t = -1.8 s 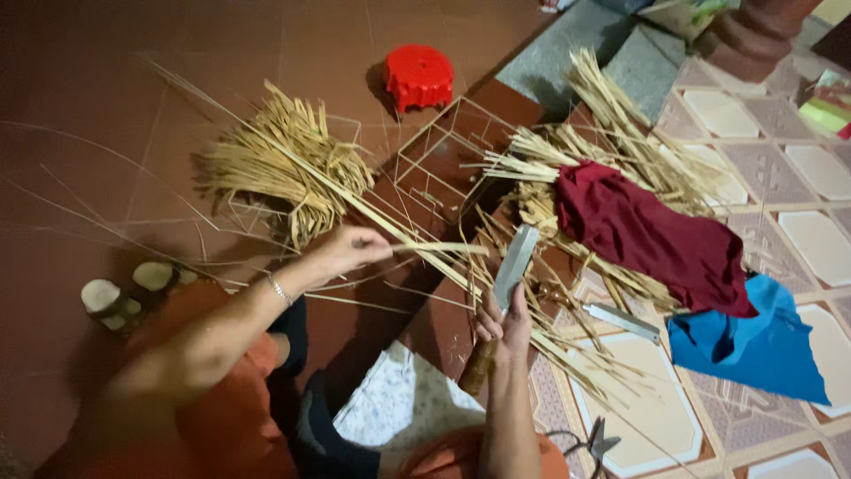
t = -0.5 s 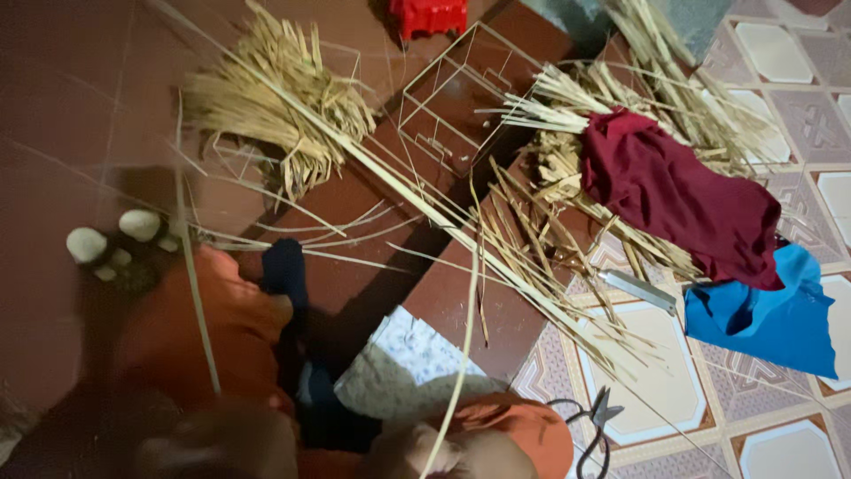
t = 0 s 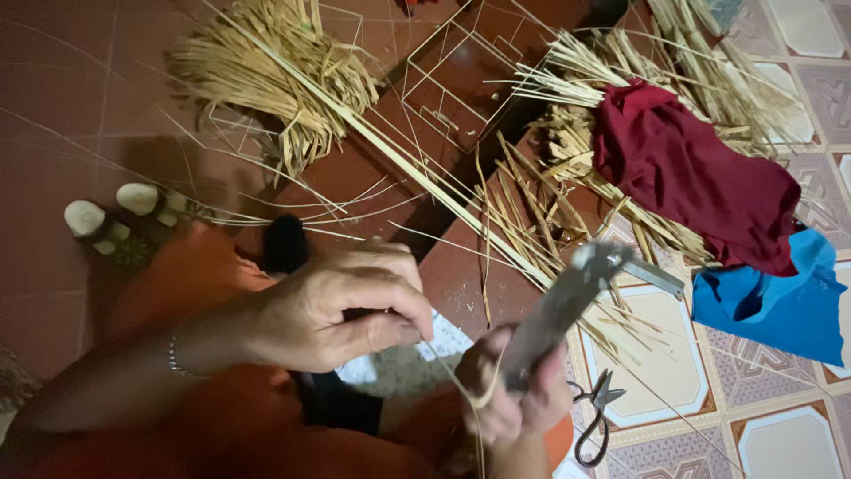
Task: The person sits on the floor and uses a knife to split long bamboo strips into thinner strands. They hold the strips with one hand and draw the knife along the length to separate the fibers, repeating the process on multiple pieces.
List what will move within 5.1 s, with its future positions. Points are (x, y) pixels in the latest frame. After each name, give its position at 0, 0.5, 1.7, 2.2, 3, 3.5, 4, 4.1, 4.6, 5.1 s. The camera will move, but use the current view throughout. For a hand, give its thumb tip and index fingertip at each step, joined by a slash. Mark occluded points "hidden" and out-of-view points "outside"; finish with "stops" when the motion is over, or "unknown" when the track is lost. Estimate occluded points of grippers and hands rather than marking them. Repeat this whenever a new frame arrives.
broad knife with light wooden handle: (539, 335) (517, 266) (452, 283) (450, 244) (485, 250) (485, 267) (512, 270) (504, 265) (507, 287) outside
long thin bamboo strip: (465, 392) (464, 313) (433, 265) (415, 241) (420, 239) (418, 239) (429, 193) (448, 206) (484, 273) (527, 465)
left hand: (414, 341)/(420, 334) (440, 307)/(439, 304) (418, 263)/(418, 253) (407, 248)/(409, 244) (410, 241)/(418, 238) (414, 246)/(422, 248) (426, 200)/(431, 196) (444, 206)/(447, 200) (473, 275)/(473, 271) (490, 442)/(498, 425)
right hand: (565, 356)/(496, 353) (547, 258)/(496, 242) (478, 289)/(439, 263) (477, 231)/(428, 224) (514, 206)/(470, 224) (515, 203)/(469, 225) (555, 231)/(496, 253) (540, 231)/(489, 257) (530, 291)/(488, 269) outside/(483, 474)

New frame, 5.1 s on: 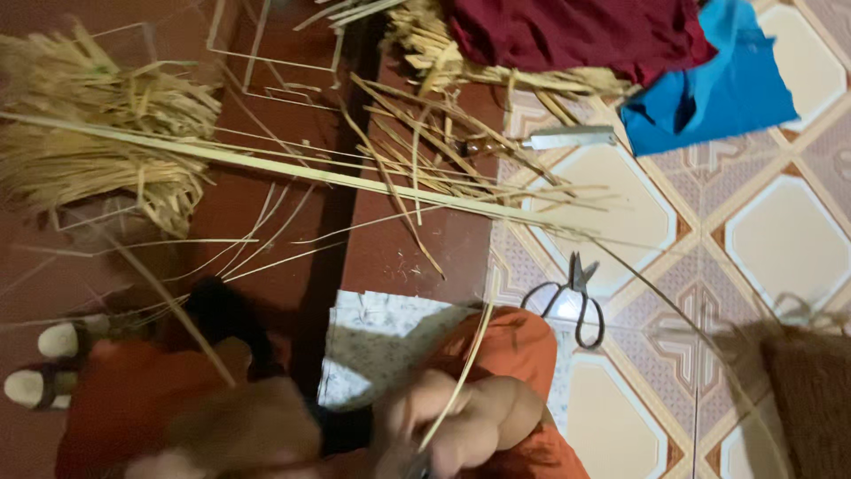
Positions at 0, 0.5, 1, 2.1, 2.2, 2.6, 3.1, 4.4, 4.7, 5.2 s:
broad knife with light wooden handle: (415, 466) (438, 461) (427, 355) (411, 191) (415, 189) (406, 183) (356, 257) (324, 227) (336, 217) (353, 225)
long thin bamboo strip: (432, 432) (437, 407) (376, 415) (348, 266) (343, 262) (328, 238) (321, 251) (279, 244) (276, 225) (307, 211)
left hand: (356, 453)/(354, 431) (346, 410)/(350, 395) (334, 367)/(336, 358) (319, 287)/(321, 281) (318, 283)/(320, 277) (300, 261)/(300, 258) (303, 254)/(299, 251) (290, 260)/(294, 260) (270, 240)/(282, 237) (288, 219)/(282, 209)
right hand: (488, 435)/(414, 451) (470, 455)/(431, 471) (465, 341)/(391, 369) (430, 157)/(385, 165) (436, 152)/(386, 155) (421, 133)/(377, 141) (379, 259)/(331, 234) (311, 181)/(267, 204) (329, 165)/(276, 183) (375, 190)/(307, 198)

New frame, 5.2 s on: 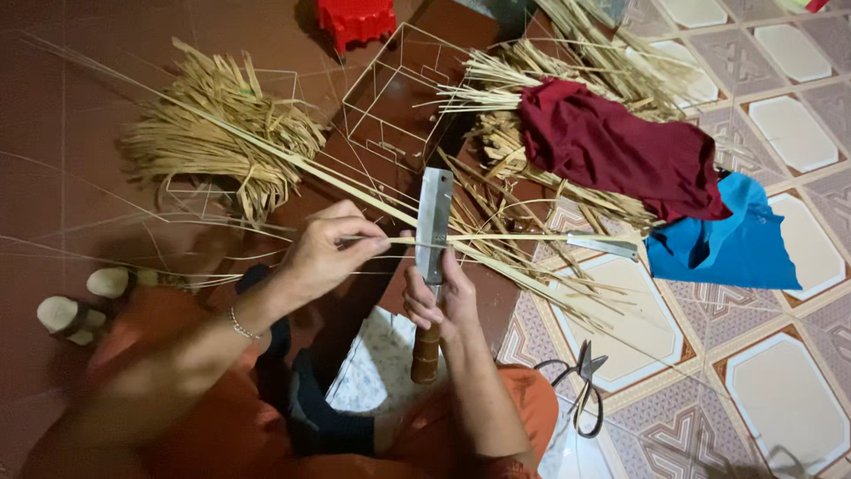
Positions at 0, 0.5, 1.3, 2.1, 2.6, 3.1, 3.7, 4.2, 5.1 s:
broad knife with light wooden handle: (429, 263) (444, 339) (441, 363) (414, 294) (409, 274) (430, 261) (501, 321) (430, 300) (406, 265)
long thin bamboo strip: (402, 241) (408, 359) (394, 423) (398, 355) (390, 339) (396, 309) (382, 282) (397, 298) (368, 268)
left hand: (388, 241)/(386, 233) (376, 348)/(384, 350) (374, 371)/(373, 356) (364, 343)/(379, 341) (369, 332)/(377, 331) (370, 302)/(364, 302) (347, 275)/(340, 269) (362, 290)/(357, 282) (366, 273)/(365, 268)
right hand: (455, 243)/(403, 233) (469, 327)/(424, 363) (472, 370)/(395, 396) (436, 279)/(399, 269) (429, 257)/(390, 259) (455, 237)/(413, 229) (504, 321)/(421, 274) (455, 292)/(403, 288) (422, 233)/(381, 229)

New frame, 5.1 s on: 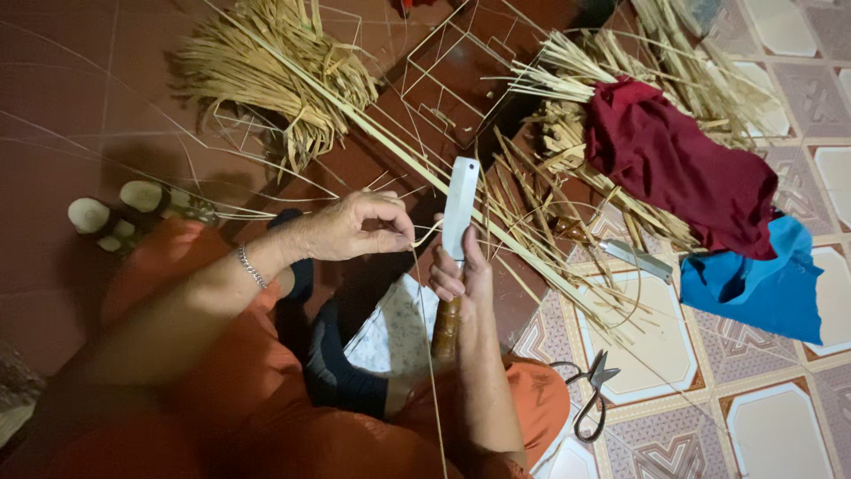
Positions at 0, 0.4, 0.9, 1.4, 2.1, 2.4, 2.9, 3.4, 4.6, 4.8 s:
broad knife with light wooden handle: (453, 246) (447, 243) (451, 245) (461, 246) (455, 252) (451, 272) (435, 430) hidden (492, 275) (492, 267)
long thin bamboo strip: (420, 242) (414, 236) (406, 226) (396, 221) (421, 223) (430, 253) (486, 400) (468, 429) (439, 309) (442, 308)
left hand: (423, 248)/(421, 242) (415, 250)/(415, 244) (410, 241)/(408, 240) (394, 232)/(395, 228) (416, 223)/(416, 220) (415, 260)/(418, 254) (386, 369)/(392, 361) (386, 356)/(389, 345) (421, 321)/(422, 307) (408, 284)/(408, 278)
right hand: (476, 217)/(436, 205) (465, 206)/(425, 196) (468, 196)/(432, 192) (478, 197)/(444, 194) (483, 226)/(432, 214) (478, 261)/(430, 251) (489, 389)/(419, 420) (492, 404)/(424, 438) (526, 264)/(480, 246) (525, 255)/(482, 235)

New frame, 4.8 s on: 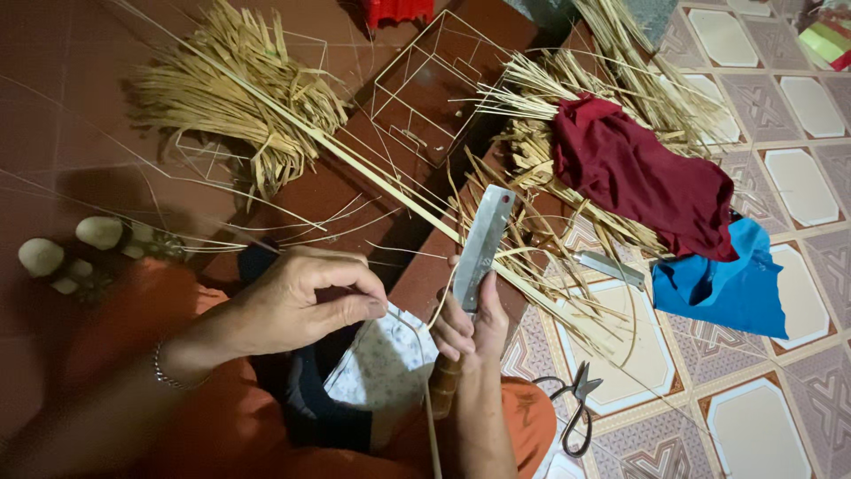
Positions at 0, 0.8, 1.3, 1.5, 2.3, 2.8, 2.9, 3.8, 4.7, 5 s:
broad knife with light wooden handle: (467, 286) (439, 340) (418, 289) (412, 283) (428, 265) (465, 277) (428, 291) (418, 268) (414, 275) (423, 271)
long thin bamboo strip: (419, 333) (397, 318) (391, 293) (388, 287) (383, 260) (382, 242) (384, 248) (378, 244) (372, 245) (358, 232)
left hand: (382, 313)/(382, 306) (379, 312)/(376, 304) (383, 305)/(376, 296) (384, 298)/(381, 294) (377, 277)/(381, 272) (365, 244)/(369, 242) (371, 250)/(371, 248) (378, 249)/(377, 247) (373, 255)/(383, 251) (329, 205)/(340, 222)
right hand: (498, 272)/(455, 255) (467, 348)/(415, 307) (441, 269)/(393, 269) (436, 257)/(387, 259) (448, 221)/(404, 212) (493, 255)/(436, 230) (451, 275)/(396, 246) (435, 225)/(395, 221) (424, 224)/(398, 240) (435, 218)/(410, 237)

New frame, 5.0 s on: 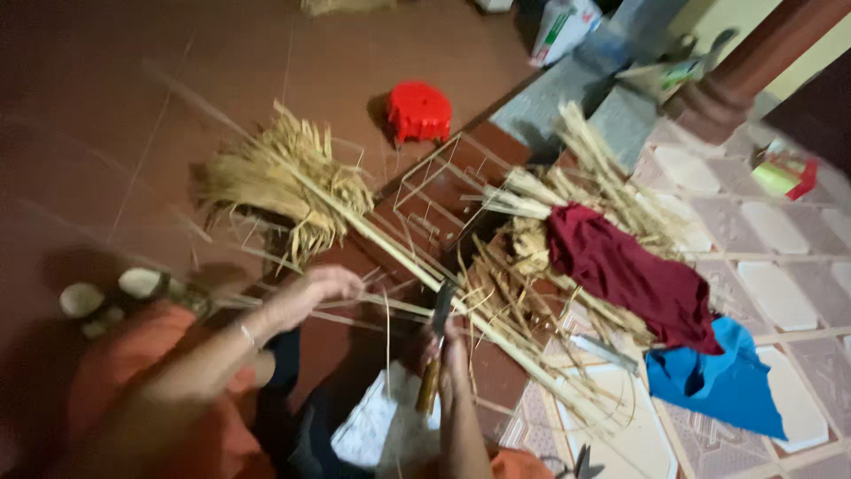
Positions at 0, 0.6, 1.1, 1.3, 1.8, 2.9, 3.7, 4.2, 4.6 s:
broad knife with light wooden handle: (436, 339) (386, 377) (372, 391) (437, 382) (569, 418) (472, 381) (467, 385) (448, 385) (454, 351)
long thin bamboo strip: (383, 299) (306, 214) (353, 453) stops
pale flat bamboo strip: hidden hidden hidden hidden (471, 338) (334, 256) (465, 354) (404, 217) (439, 310)
left hand: (370, 269)/(377, 284) (266, 208)/(265, 212) (292, 232)/(285, 221) (346, 314)/(343, 302) (474, 337)/(471, 330) (321, 264)/(321, 239) (441, 356)/(422, 360) (381, 238)/(383, 242) (416, 315)/(419, 315)
right hand: (450, 292)/(427, 307) (375, 343)/(376, 330) (374, 390)/(360, 388) (439, 384)/(434, 389) (591, 390)/(583, 394) (470, 387)/(489, 347) (500, 369)/(464, 346) (460, 375)/(444, 341) (457, 344)/(454, 314)

